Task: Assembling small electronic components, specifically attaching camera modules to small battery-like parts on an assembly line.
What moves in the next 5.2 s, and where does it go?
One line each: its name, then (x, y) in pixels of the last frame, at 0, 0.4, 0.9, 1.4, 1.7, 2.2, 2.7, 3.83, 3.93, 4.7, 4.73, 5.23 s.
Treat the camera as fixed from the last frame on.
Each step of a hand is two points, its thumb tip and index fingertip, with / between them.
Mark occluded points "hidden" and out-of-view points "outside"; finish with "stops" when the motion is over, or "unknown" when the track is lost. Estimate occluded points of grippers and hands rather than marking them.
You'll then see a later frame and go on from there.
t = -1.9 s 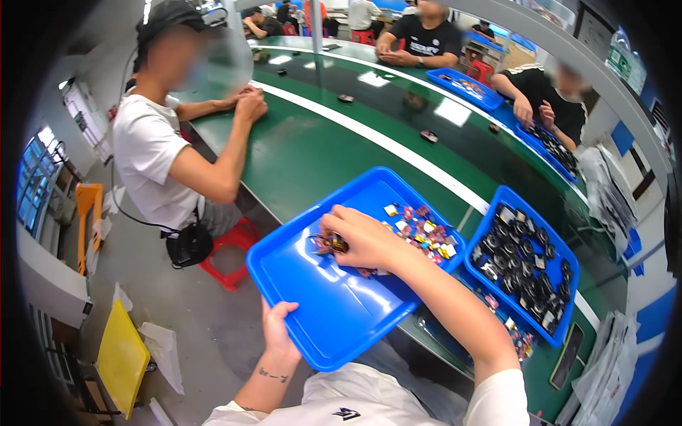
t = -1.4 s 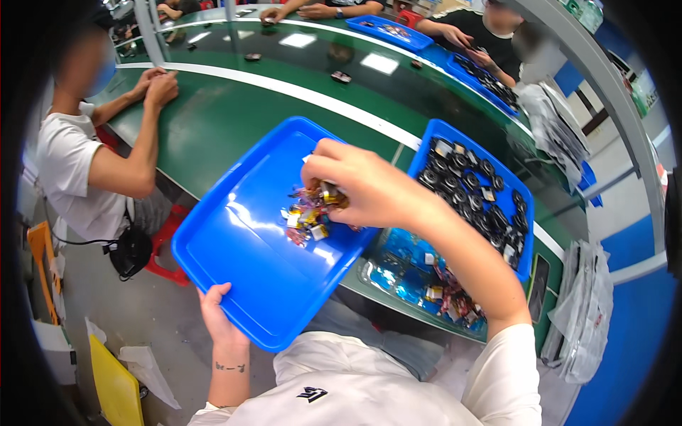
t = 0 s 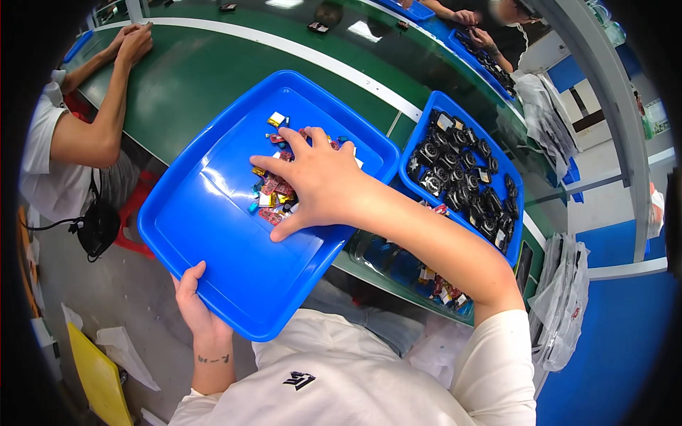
blue plastic tray: (266, 202) (266, 203) (271, 201) (272, 202) (268, 199) (264, 201) (249, 163) (257, 105) stops
handful of circuit boards with batteries: (277, 192) (289, 193) (432, 221) (416, 229) hidden hidden hidden hidden hidden hidden hidden hidden
handful of circuit boards with batteries: (350, 145) (350, 145) (350, 145) (350, 145) (355, 167) (363, 203) (434, 238) hidden hidden hidden hidden hidden
red circuit board with battery: hidden hidden hidden hidden hidden hidden hidden (518, 204) (537, 188) (547, 180) (547, 181) (534, 167)
left hand: (199, 264)/(193, 240) (200, 263)/(191, 240) (197, 264)/(193, 242) (197, 262)/(195, 242) (198, 258)/(193, 234) (195, 256)/(195, 236) (182, 220)/(172, 197) (478, 111)/(486, 93) (535, 166)/(550, 146) (535, 173)/(545, 169) (532, 173)/(545, 170) (521, 163)/(533, 159)
right hand: (279, 235)/(260, 158) (303, 196)/(285, 181) (448, 236)/(441, 221) (477, 252)/(467, 210) (289, 241)/(258, 208) (363, 232)/(361, 208) (445, 239)/(441, 233) (512, 210)/(515, 176) (534, 191)/(535, 165) (552, 183)/(555, 176) (552, 182)/(554, 175) (539, 177)/(535, 160)

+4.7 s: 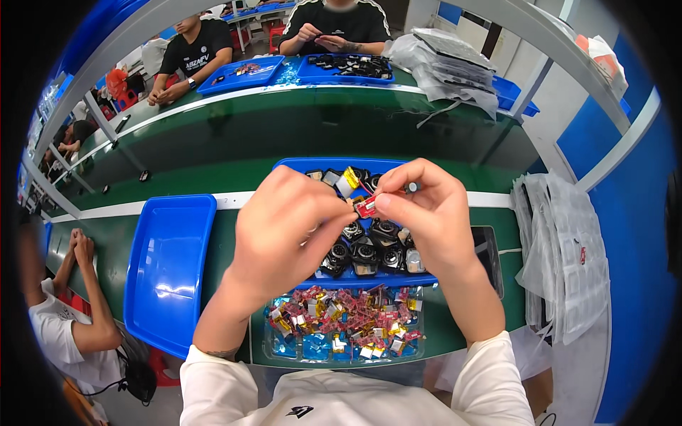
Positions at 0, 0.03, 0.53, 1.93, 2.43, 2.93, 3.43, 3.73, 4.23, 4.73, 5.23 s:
red circuit board with battery: (365, 207) (368, 208) (353, 197) (318, 207) (310, 206) (314, 208) (315, 206) (316, 208) (327, 204) (350, 195) (302, 146)
black plastic module housing: hidden hidden hidden (376, 234) (380, 229) (356, 211) (353, 209) (354, 211) (359, 201) (360, 195) (303, 145)
left hand: (340, 216)/(342, 206) (337, 218)/(343, 208) (334, 206)/(332, 198) (339, 193)/(342, 196) (335, 193)/(336, 194) (340, 199)/(338, 199) (338, 196)/(338, 197) (339, 196)/(339, 194) (345, 196)/(347, 183) (349, 198)/(346, 184) (296, 146)/(289, 143)
right hand: (381, 201)/(384, 185) (381, 199)/(384, 183) (367, 201)/(357, 182) (381, 190)/(382, 179) (384, 226)/(385, 212) (352, 203)/(342, 191) (348, 205)/(338, 187) (353, 196)/(341, 185) (365, 185)/(357, 174) (367, 194)/(368, 172) (379, 205)/(379, 192)

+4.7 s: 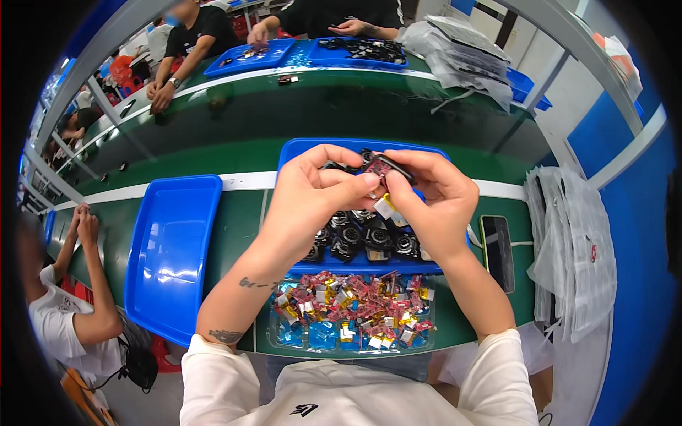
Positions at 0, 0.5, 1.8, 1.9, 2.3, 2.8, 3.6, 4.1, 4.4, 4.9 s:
red circuit board with battery: (378, 170) (324, 117) (204, 155) stops
black plastic module housing: (390, 170) (325, 117) (202, 156) stops
red circuit board with battery: hidden hidden (316, 274) (316, 274) (326, 248) (362, 222) (315, 173) hidden hidden hidden
left hand: (370, 178)/(366, 163) (312, 123)/(304, 121) (341, 203)/(329, 195) (338, 196)/(330, 188) (340, 220)/(324, 205) (355, 222)/(367, 211) (344, 177)/(348, 161) unknown
right hand: (388, 175)/(391, 152) (402, 187)/(403, 172) (353, 243)/(352, 233) (342, 261)/(343, 246) (334, 243)/(328, 239) (375, 197)/(370, 195) (387, 212)/(400, 195) (418, 201)/(419, 196) (397, 195)/(399, 189) (338, 296)/(341, 280)

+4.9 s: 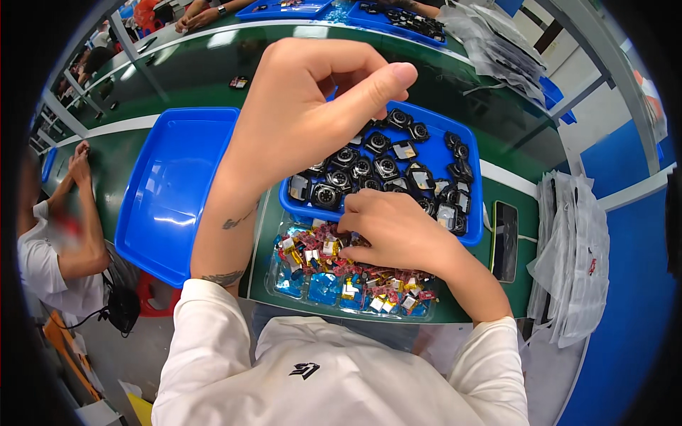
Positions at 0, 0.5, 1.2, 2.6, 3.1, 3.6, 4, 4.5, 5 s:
red circuit board with battery: (350, 241) (374, 232) (413, 172) (420, 167) (414, 166) (432, 138) (431, 131) (401, 137) (379, 109)
black plastic module housing: hidden hidden hidden hidden hidden hidden hidden (435, 175) (420, 177)
left hand: (401, 74)/(387, 92) (403, 107)/(390, 112) (417, 147)/(411, 138) (417, 137)/(407, 135) (431, 139)/(426, 139) (422, 126)/(423, 121) (414, 134)/(407, 129) (424, 147)/(412, 139) (412, 115)/(400, 117)
right hand: (348, 248)/(354, 232) (377, 214)/(363, 206) (431, 138)/(424, 119) (458, 132)/(448, 113) (429, 162)/(439, 120) (457, 138)/(465, 117) (454, 135)/(467, 107) (430, 142)/(442, 143) (426, 183)/(449, 179)

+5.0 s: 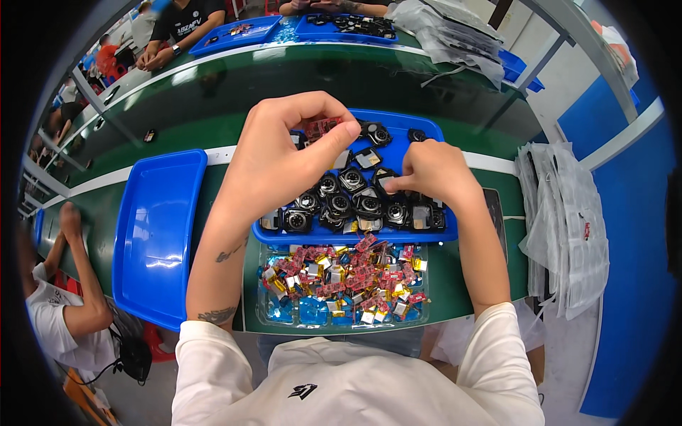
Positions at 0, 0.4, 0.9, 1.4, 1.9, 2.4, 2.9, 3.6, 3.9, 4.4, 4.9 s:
red circuit board with battery: (323, 129) (322, 126) (329, 140) (331, 139) (343, 144) (381, 128) (381, 120) (261, 117) (219, 118) stops
black plastic module housing: (388, 182) (378, 141) (381, 139) (382, 139) (385, 140) (400, 127) (388, 121) (257, 117) (217, 119) stops
red circuit board with battery: hidden hidden hidden hidden hidden hidden hidden (359, 248) (357, 246) (375, 151) (381, 145)
left hand: (354, 129)/(345, 133) (351, 127)/(348, 136) (358, 139)/(357, 140) (357, 132)/(354, 133) (363, 137)/(359, 133) (372, 142)/(367, 137) (369, 127)/(365, 122) (246, 106)/(243, 115) (248, 102)/(242, 106) (358, 141)/(360, 128) (363, 158)/(361, 147)
right hand: (395, 187)/(417, 177) (377, 138)/(377, 132) (370, 149)/(361, 122) (371, 150)/(364, 122) (381, 134)/(372, 117) (394, 123)/(392, 107) (395, 126)/(390, 109) (367, 238)/(364, 225) (366, 240)/(355, 230) (385, 141)/(381, 135) (395, 134)/(388, 126)

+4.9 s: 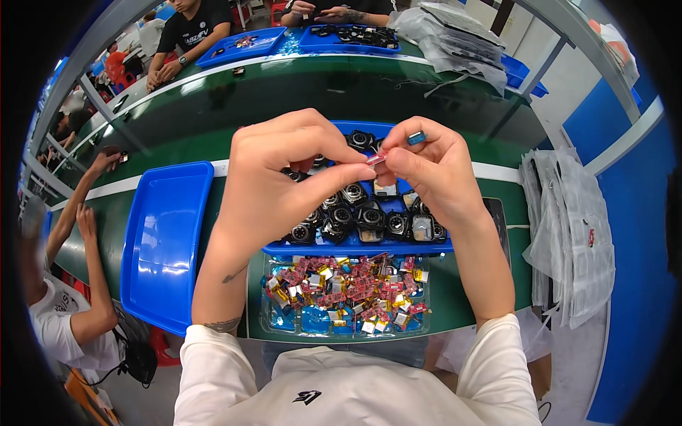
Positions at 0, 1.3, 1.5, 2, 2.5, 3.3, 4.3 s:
red circuit board with battery: (376, 160) (335, 156) (338, 155) (330, 146) (325, 149) (322, 149) (334, 153)
left hand: (359, 173)/(356, 162) (364, 167)/(363, 163) (368, 163)/(367, 165) (361, 153)/(356, 156) (360, 160)/(358, 160) (354, 146)/(357, 147) (359, 146)/(359, 141)
right hand: (389, 148)/(384, 141) (394, 147)/(388, 156) (400, 153)/(393, 168) (388, 151)/(383, 155) (381, 152)/(385, 136) (382, 144)/(382, 134) (377, 147)/(377, 127)

